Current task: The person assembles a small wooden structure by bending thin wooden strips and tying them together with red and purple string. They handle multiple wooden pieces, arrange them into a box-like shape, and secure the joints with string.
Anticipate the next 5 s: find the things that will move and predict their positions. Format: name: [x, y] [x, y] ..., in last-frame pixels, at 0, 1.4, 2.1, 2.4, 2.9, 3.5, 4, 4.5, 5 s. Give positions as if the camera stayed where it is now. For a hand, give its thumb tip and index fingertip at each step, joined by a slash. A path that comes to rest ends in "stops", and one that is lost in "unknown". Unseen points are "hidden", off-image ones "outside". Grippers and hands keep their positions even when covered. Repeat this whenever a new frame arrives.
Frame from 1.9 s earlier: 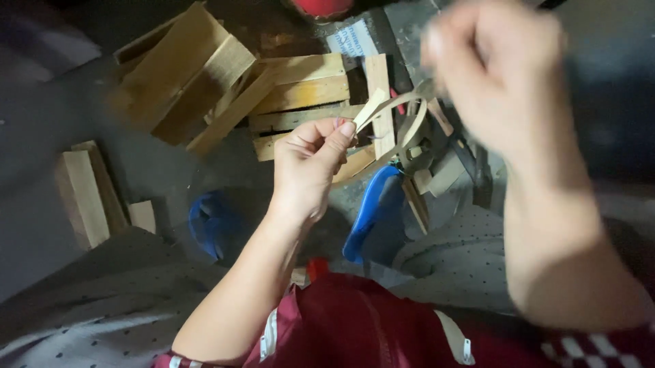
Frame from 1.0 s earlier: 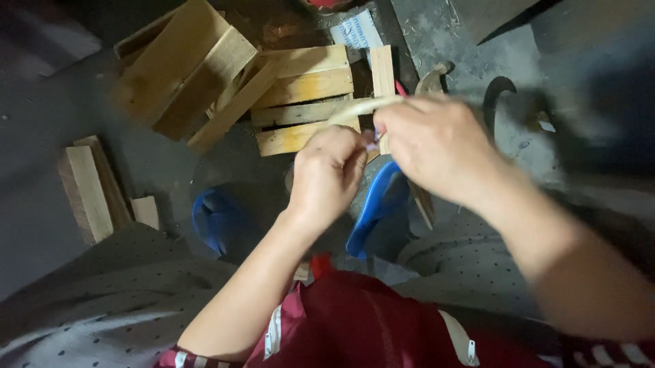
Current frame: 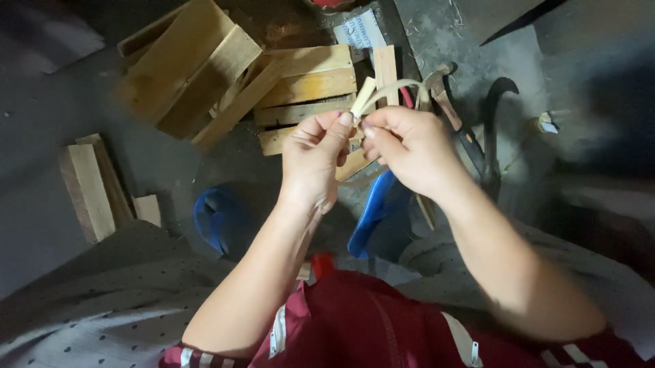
bent bamboo strip hoop: [379, 118] [349, 79] [339, 67] [336, 63] [336, 69] [341, 82] [344, 117] [347, 86] [356, 129]
purple string: [360, 123] [336, 72] [340, 79] [344, 77] [350, 89] [351, 95] [352, 104] [354, 97] [361, 94]
left hand: [350, 116]/[348, 118] [333, 80]/[343, 78] [336, 86]/[332, 78] [343, 86]/[337, 78] [348, 93]/[352, 86] [349, 93]/[356, 100] [350, 96]/[353, 103] [351, 97]/[357, 108] [350, 98]/[360, 107]
right hand: [373, 132]/[363, 127] [346, 70]/[345, 66] [349, 80]/[341, 74] [356, 70]/[349, 69] [360, 76]/[356, 75] [358, 82]/[351, 92] [365, 97]/[360, 104] [365, 88]/[357, 92] [368, 91]/[368, 95]

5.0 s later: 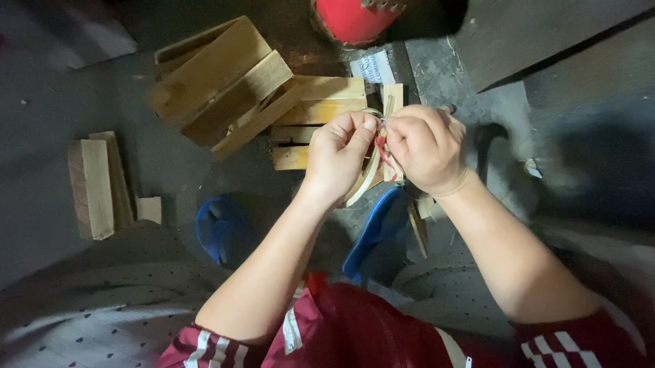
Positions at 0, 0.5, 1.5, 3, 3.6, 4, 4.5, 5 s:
bent bamboo strip hoop: [374, 151] [376, 157] [367, 150] [367, 157] [378, 147] [373, 144] [372, 155] [376, 179]
purple string: [382, 121] [391, 133] [369, 140] [363, 143] [375, 133] [383, 126] [394, 133] [388, 139]
left hand: [371, 123]/[380, 132] [384, 132]/[388, 133] [337, 103]/[347, 115] [332, 112]/[342, 121] [379, 133]/[384, 142] [377, 127]/[380, 126] [380, 141]/[381, 137] [378, 144]/[382, 145]
right hand: [389, 119]/[388, 122] [396, 130]/[390, 136] [378, 142]/[375, 138] [371, 143]/[370, 149] [385, 130]/[384, 123] [389, 128]/[389, 120] [388, 130]/[390, 127] [392, 136]/[387, 132]

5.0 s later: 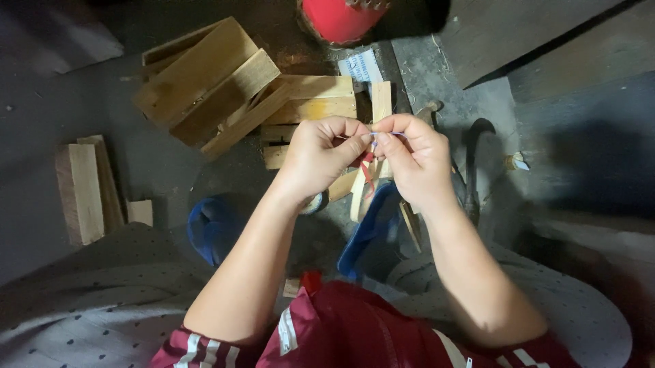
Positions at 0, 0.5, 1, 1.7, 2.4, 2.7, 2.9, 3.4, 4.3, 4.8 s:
bent bamboo strip hoop: [364, 176] [353, 187] [355, 180] [358, 171] [354, 127] [353, 131] [356, 135] [363, 141] [366, 140] [369, 157]
left hand: [365, 142]/[369, 142] [369, 144]/[373, 144] [368, 139]/[373, 145] [366, 135]/[372, 144] [371, 135]/[375, 133] [367, 133]/[375, 132] [369, 141]/[375, 142] [369, 148]/[374, 146] [351, 130]/[355, 130] [349, 126]/[353, 129]
right hand: [378, 133]/[374, 130] [376, 145]/[374, 154] [381, 146]/[375, 144] [381, 145]/[374, 138] [388, 124]/[383, 121] [390, 130]/[387, 131] [388, 131]/[387, 133] [387, 135]/[385, 139] [399, 136]/[395, 138] [387, 150]/[369, 149]

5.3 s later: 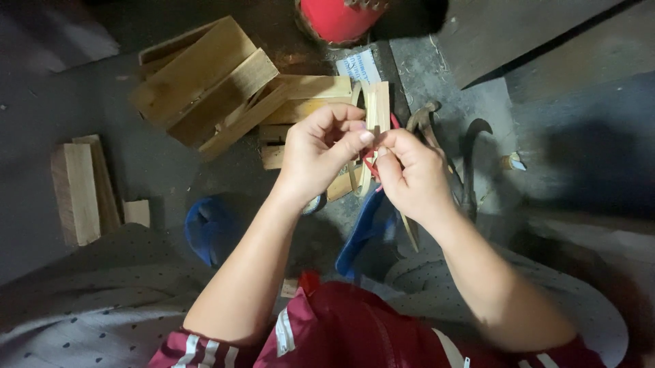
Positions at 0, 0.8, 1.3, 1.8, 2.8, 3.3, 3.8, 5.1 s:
bent bamboo strip hoop: [366, 143] [371, 134] [370, 140] [376, 123] [362, 101] [349, 108] [364, 116] hidden
purple string: [372, 140] [353, 141] [358, 140] hidden hidden hidden hidden hidden
ring of wooden slats on a hoop: [209, 87] [209, 87] [209, 87] [209, 87] [209, 87] [196, 88] [207, 91] [316, 128]
left hand: [370, 135]/[361, 116] [335, 125]/[344, 132] [346, 122]/[351, 126] [353, 127]/[361, 130] [105, 117]/[114, 126] [117, 87]/[130, 98] [137, 75]/[147, 87] [167, 94]/[210, 110]
right hand: [383, 149]/[370, 152] [369, 159]/[352, 156] [375, 160]/[363, 154] [395, 136]/[388, 130] [419, 105]/[404, 105] [373, 113]/[375, 115] [348, 154]/[351, 147] [407, 103]/[377, 88]

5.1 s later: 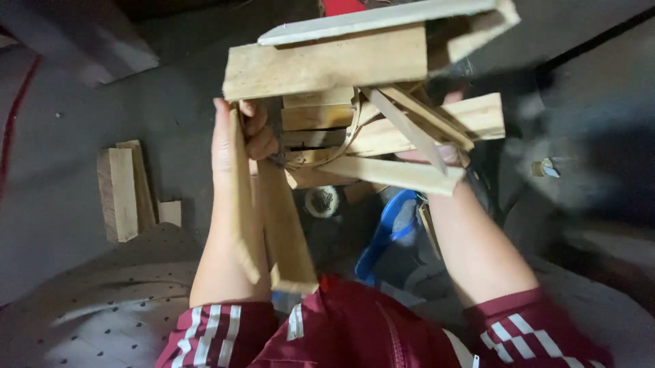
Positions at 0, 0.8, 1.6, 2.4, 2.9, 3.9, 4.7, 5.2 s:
ring of wooden slats on a hoop: [343, 133] [320, 134] [287, 131] [280, 135] [286, 133] [302, 132] [299, 134] [293, 137]
thin pale wooden slat: hidden hidden [311, 91] [325, 79] [353, 72] [343, 140] stops
left hand: [212, 101]/[248, 115] [237, 102]/[255, 108] [220, 134]/[243, 123] [222, 134]/[249, 133] [231, 109]/[252, 114] [225, 107]/[253, 98] [275, 118]/[271, 72] [261, 103]/[257, 89]
right hand: [434, 110]/[404, 96] [381, 125]/[359, 122] [362, 96]/[335, 108] [320, 95]/[334, 78] [339, 103]/[349, 78] [345, 111]/[327, 94] [298, 125]/[319, 91] [325, 109]/[317, 82]

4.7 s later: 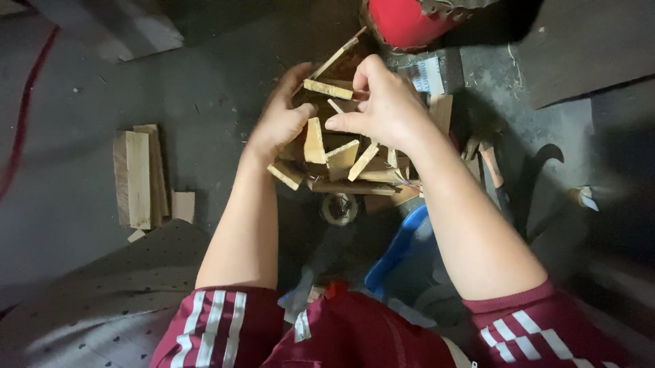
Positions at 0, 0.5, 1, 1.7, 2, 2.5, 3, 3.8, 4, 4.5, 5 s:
ring of wooden slats on a hoop: [333, 133] [327, 136] [323, 139] [330, 137] [336, 136] [356, 136] [371, 134] [366, 138] [373, 142] [361, 148] [352, 145]
yellowish wooden slat: [325, 65] [318, 63] [278, 70] [281, 106] [299, 109] [317, 122] stops
brown-edged wooden slat: [351, 41] [351, 41] [351, 41] [351, 41] [351, 41] [382, 53] [423, 13] [441, 46] [437, 73] [433, 103] [381, 97]
left hand: [309, 113]/[311, 66] [295, 96]/[292, 81] [271, 106]/[270, 94] [272, 121]/[274, 106] [266, 114]/[283, 105] [338, 55]/[335, 46] [347, 54]/[342, 56] [317, 83]/[332, 60] [327, 94]/[326, 81] [327, 99]/[340, 85] [299, 91]/[300, 90]
right hand: [334, 124]/[360, 92] [365, 112]/[360, 83] [391, 101]/[383, 74] [399, 101]/[394, 74] [399, 100]/[394, 72] [413, 115]/[408, 84] [421, 122]/[419, 86] [433, 111]/[430, 83] [442, 113]/[440, 85] [430, 115]/[429, 87] [412, 116]/[411, 89]

